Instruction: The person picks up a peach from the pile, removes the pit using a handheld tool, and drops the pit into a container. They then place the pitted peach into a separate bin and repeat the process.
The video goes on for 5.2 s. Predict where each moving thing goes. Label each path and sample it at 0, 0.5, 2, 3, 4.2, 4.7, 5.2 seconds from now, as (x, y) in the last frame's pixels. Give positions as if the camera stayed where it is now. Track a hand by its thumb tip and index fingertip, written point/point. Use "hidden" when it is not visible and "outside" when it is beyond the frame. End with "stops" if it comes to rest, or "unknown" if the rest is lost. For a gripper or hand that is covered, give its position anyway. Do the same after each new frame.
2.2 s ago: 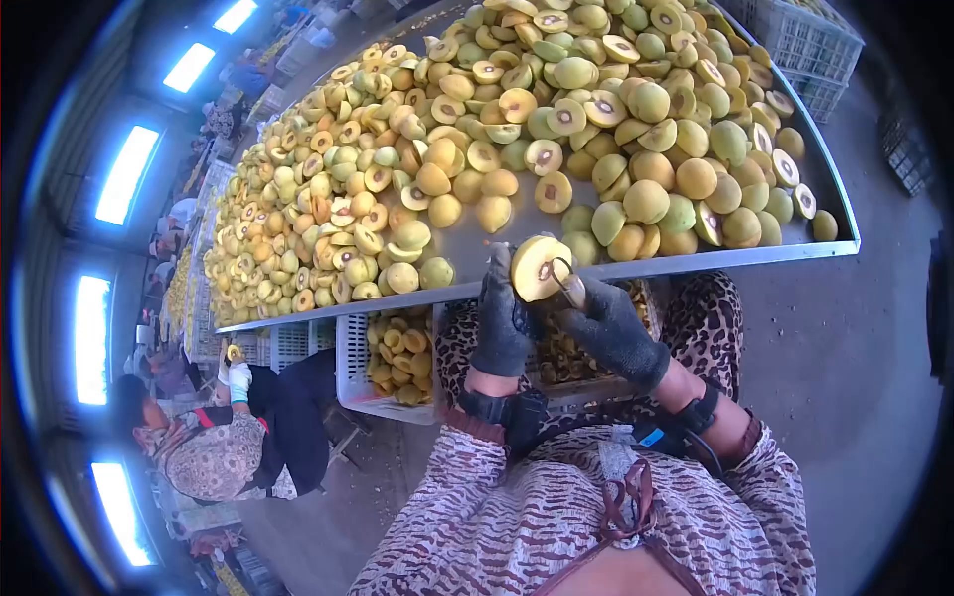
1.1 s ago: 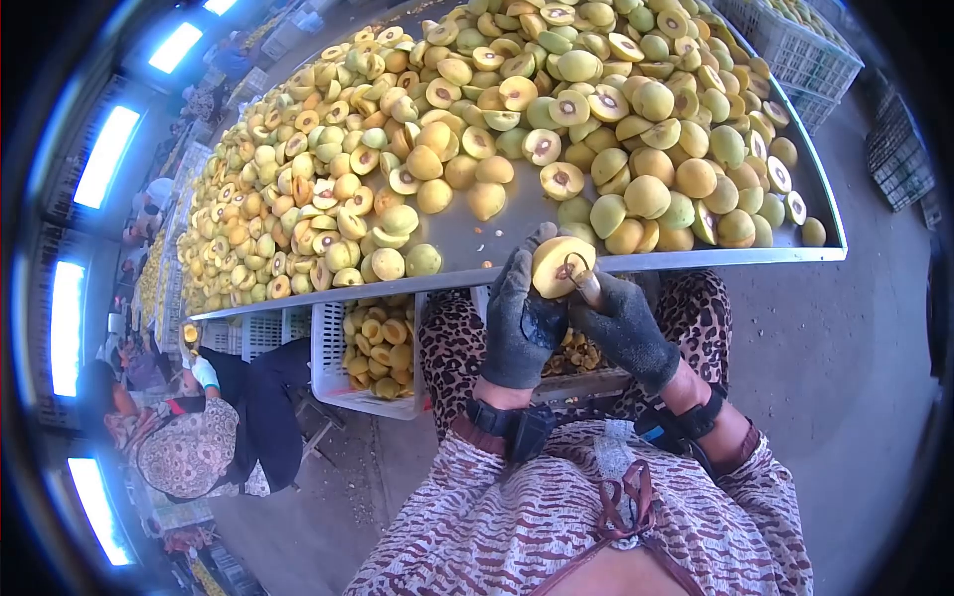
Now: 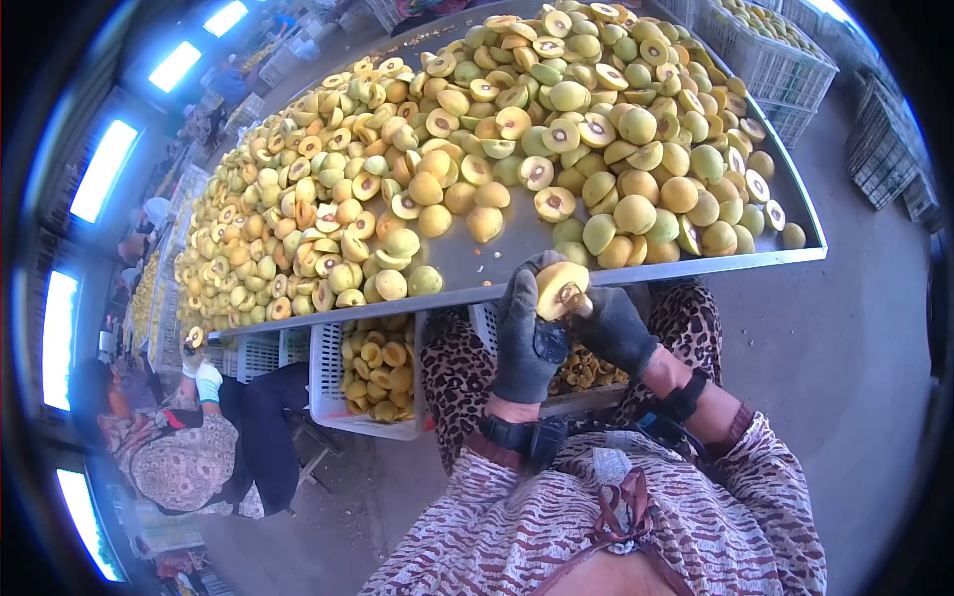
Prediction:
handheld pitting tool: (580, 304) (545, 318) hidden (612, 361) (572, 331) (568, 349) (594, 323)
yellow peach half: (560, 291) (515, 311) (581, 394) hidden hidden hidden hidden
yellow peach half: (555, 204) (555, 204) (555, 204) (561, 202) (575, 308) hidden hidden
left hand: (535, 284)/(556, 258) (466, 305)/(501, 275) (579, 375)/(572, 364) (569, 202)/(540, 185) (540, 264)/(570, 281) (387, 304)/(372, 293) (469, 216)/(503, 211)
right hand: (569, 308)/(570, 302) (532, 340)/(543, 311) (539, 425)/(516, 389) (604, 370)/(612, 369) (553, 347)/(540, 338) (567, 363)/(573, 361) (578, 349)/(580, 350)

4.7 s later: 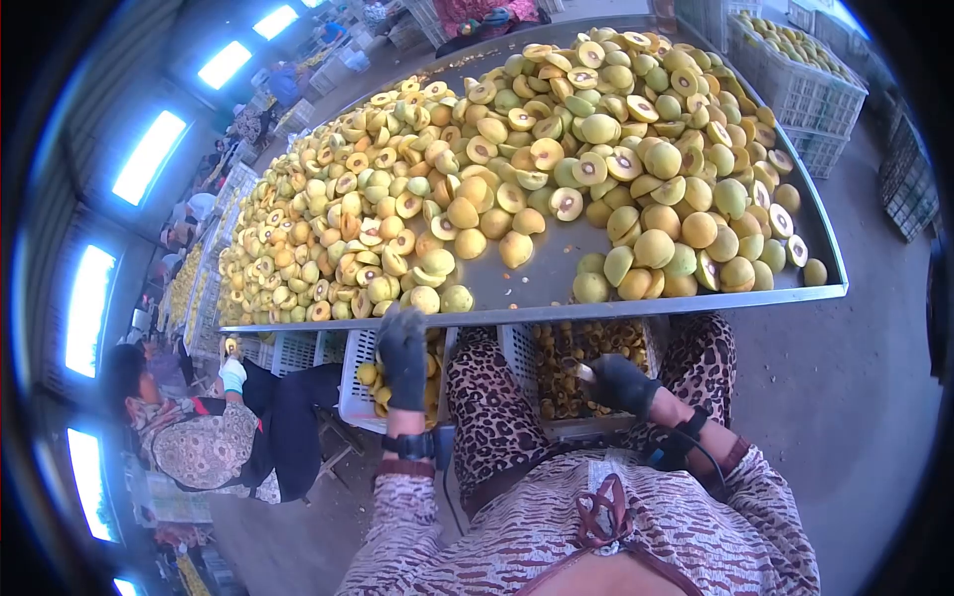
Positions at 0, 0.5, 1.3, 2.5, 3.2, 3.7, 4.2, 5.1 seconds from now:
handheld pitting tool: (584, 372) (606, 350) (590, 341) (580, 374) (562, 347) (572, 376) (573, 363) (627, 375)
orange-yellow peach half: (516, 249) (523, 263) (575, 324) hidden hidden hidden hidden hidden
orange-yellow peach half: (528, 222) (528, 222) (528, 222) (528, 222) (543, 337) (552, 364) (564, 341) hidden
left hand: (419, 317)/(406, 306) (495, 244)/(528, 240) (543, 302)/(576, 296) (499, 241)/(493, 228) (520, 295)/(556, 317) (552, 315)/(570, 347) (528, 305)/(573, 307) (575, 216)/(559, 203)
right hand: (582, 386)/(589, 385) (589, 373)/(590, 375) (571, 354)/(569, 350) (569, 403)/(573, 403) (552, 369)/(553, 366) (566, 412)/(564, 411) (551, 372)/(536, 355) (618, 388)/(623, 386)

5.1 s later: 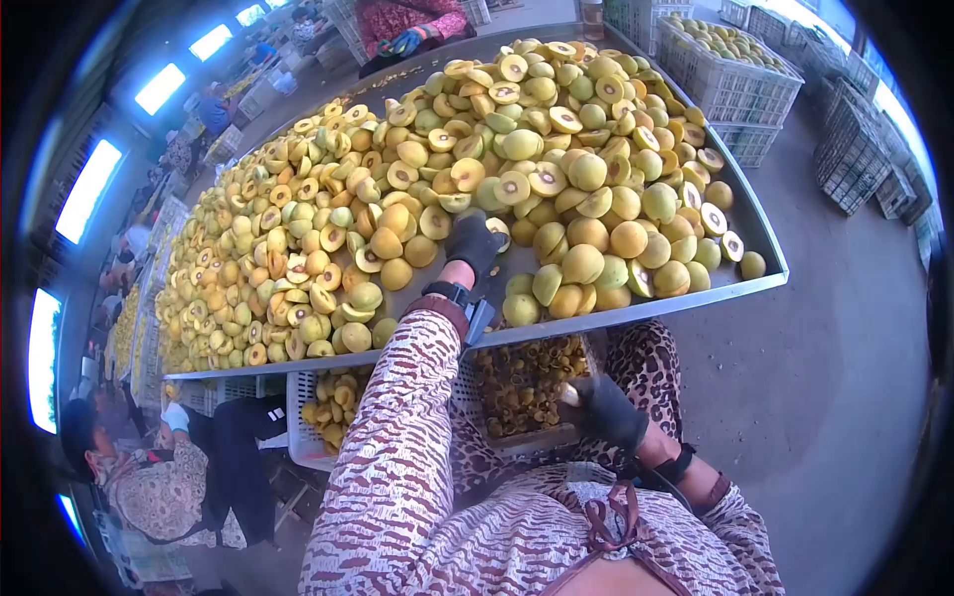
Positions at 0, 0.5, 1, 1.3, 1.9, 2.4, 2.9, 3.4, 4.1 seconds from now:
handheld pitting tool: (568, 393) (497, 353) (510, 358) (514, 365) (515, 386) (513, 390) (512, 393) (579, 392) (524, 368)
yellow-green peach half: (495, 234) (461, 342) (482, 353) (488, 363) (484, 390) (517, 439) (351, 403) hidden hidden
greenish peach half: (547, 285) (547, 285) (547, 285) (547, 285) (547, 285) (547, 285) (547, 285) (550, 279) (499, 364)
left hand: (500, 237)/(483, 225) (431, 330)/(470, 320) (476, 343)/(474, 321) (450, 337)/(484, 328) (457, 351)/(487, 350) (518, 386)/(517, 385) (307, 386)/(332, 372) (559, 284)/(554, 259) (464, 340)/(492, 333)
right hand: (560, 407)/(565, 405) (492, 361)/(497, 358) (495, 377)/(493, 372) (495, 373)/(495, 373) (486, 400)/(489, 397) (481, 438)/(470, 416) (507, 413)/(507, 410) (563, 409)/(569, 410) (511, 386)/(511, 375)

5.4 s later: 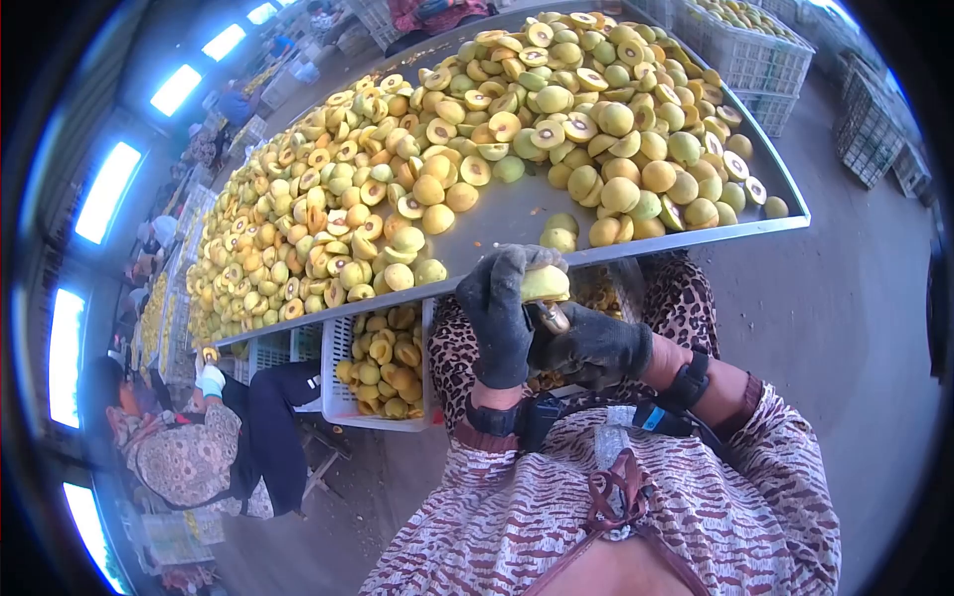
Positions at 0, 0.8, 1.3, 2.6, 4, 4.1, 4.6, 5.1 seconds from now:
handheld pitting tool: (553, 317) (570, 314) (577, 312) (556, 312) (573, 327) (592, 332) (584, 272) (567, 285)
greenish peach half: (544, 283) (548, 330) hidden hidden hidden hidden hidden hidden
yellow-green peach half: (558, 241) (558, 241) (558, 241) (539, 299) hidden hidden hidden hidden
yellow peach half: (584, 183) (584, 183) (584, 183) (584, 183) (584, 183) (584, 183) (530, 239) (556, 268)
left hand: (509, 254)/(541, 263) (525, 327)/(519, 313) (415, 286)/(406, 284) (503, 256)/(539, 275) (491, 241)/(472, 221) (572, 194)/(554, 165) (520, 236)/(524, 215) (518, 246)/(549, 236)
right hand: (547, 374)/(530, 362) (482, 396)/(451, 362) (578, 324)/(595, 330) (559, 324)/(561, 323) (580, 341)/(589, 340) (598, 345)/(598, 343) (571, 289)/(569, 290) (552, 294)/(553, 296)

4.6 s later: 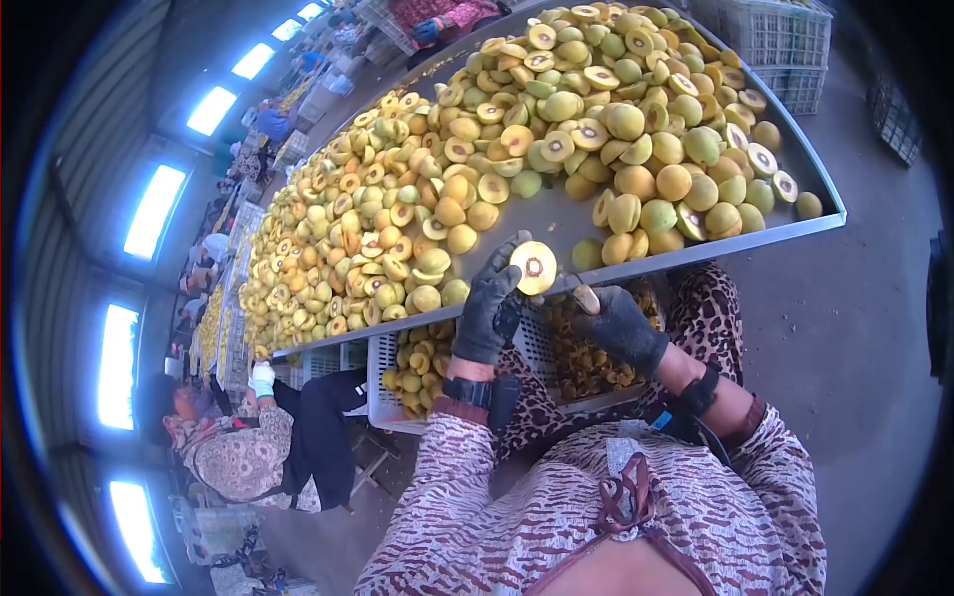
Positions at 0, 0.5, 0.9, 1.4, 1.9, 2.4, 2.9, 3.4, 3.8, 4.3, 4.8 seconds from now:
handheld pitting tool: (586, 298) (573, 309) (580, 314) (567, 321) (572, 319) (563, 340) (562, 342) (533, 351) (490, 409) (688, 139) (737, 119)
yellow peach half: (532, 267) (553, 297) (557, 298) (535, 312) (527, 314) (544, 335) (548, 330) (499, 332) (457, 352) hidden hidden
heap of peach halves: (653, 146) (653, 146) (653, 146) (653, 146) (653, 146) (653, 146) (653, 146) (653, 146) (653, 146) (653, 146) (640, 160)
left hand: (516, 268)/(526, 242) (512, 279)/(546, 265) (515, 277)/(553, 269) (493, 294)/(527, 284) (492, 314)/(532, 290) (508, 307)/(556, 309) (520, 295)/(564, 309) (474, 310)/(497, 311) (401, 318)/(444, 332) (504, 165)/(489, 147) (646, 144)/(642, 129)
right hand: (571, 316)/(572, 316) (556, 319)/(560, 319) (554, 331)/(558, 325) (545, 333)/(552, 329) (561, 339)/(568, 332) (560, 357)/(579, 349) (559, 350)/(572, 371) (520, 367)/(513, 368) (499, 419)/(499, 407) (687, 154)/(681, 138) (727, 132)/(725, 129)

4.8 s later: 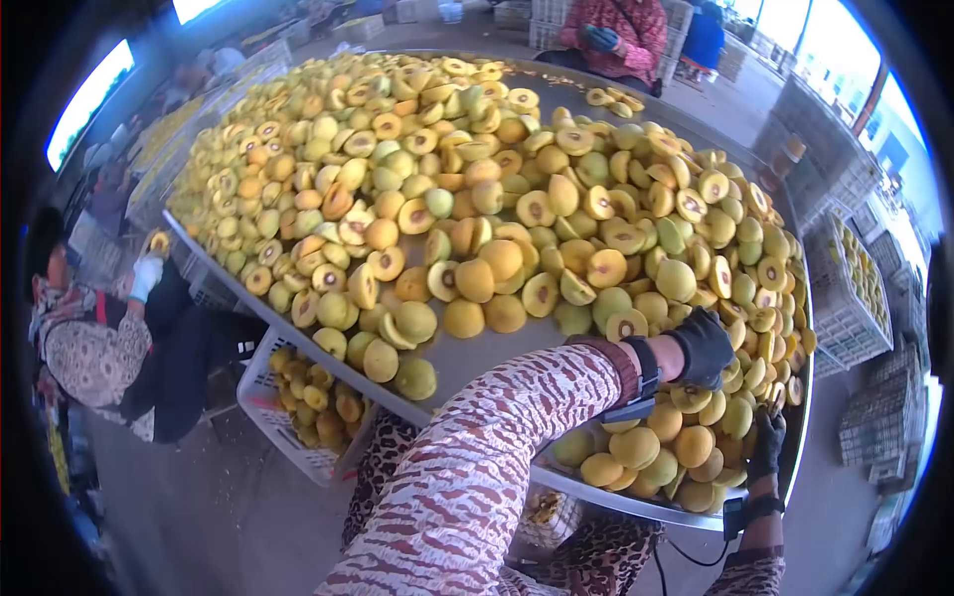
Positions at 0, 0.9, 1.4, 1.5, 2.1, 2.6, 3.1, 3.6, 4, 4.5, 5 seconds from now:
handheld pitting tool: (775, 404) (760, 480) (702, 378) (754, 363) (756, 349) (659, 383) (701, 254) (646, 316) (472, 431) (543, 506) (537, 501)
orange-yellow peach half: hidden hidden hidden hidden hidden hidden hidden hidden (447, 445) (521, 506) (541, 514)
heap of peach halves: (678, 365) (589, 342) (620, 342) (623, 339) (584, 320) (568, 335) (603, 286) (580, 300) (603, 340) stops
left hand: (710, 386)/(716, 365) (323, 270)/(309, 247) (415, 267)/(403, 249) (425, 270)/(412, 248) (444, 284)/(426, 259) (434, 366)/(434, 326) (431, 368)/(426, 327) (459, 436)/(464, 402) (418, 439)/(465, 419) (480, 489)/(526, 469) (512, 489)/(547, 482)
right hand: (760, 406)/(759, 399) (757, 477)/(773, 465) (699, 387)/(701, 379) (750, 367)/(753, 362) (737, 354)/(743, 335) (652, 407)/(663, 380) (689, 271)/(696, 261) (629, 334)/(649, 315) (446, 452)/(469, 425) (522, 519)/(525, 512) (524, 512)/(539, 505)

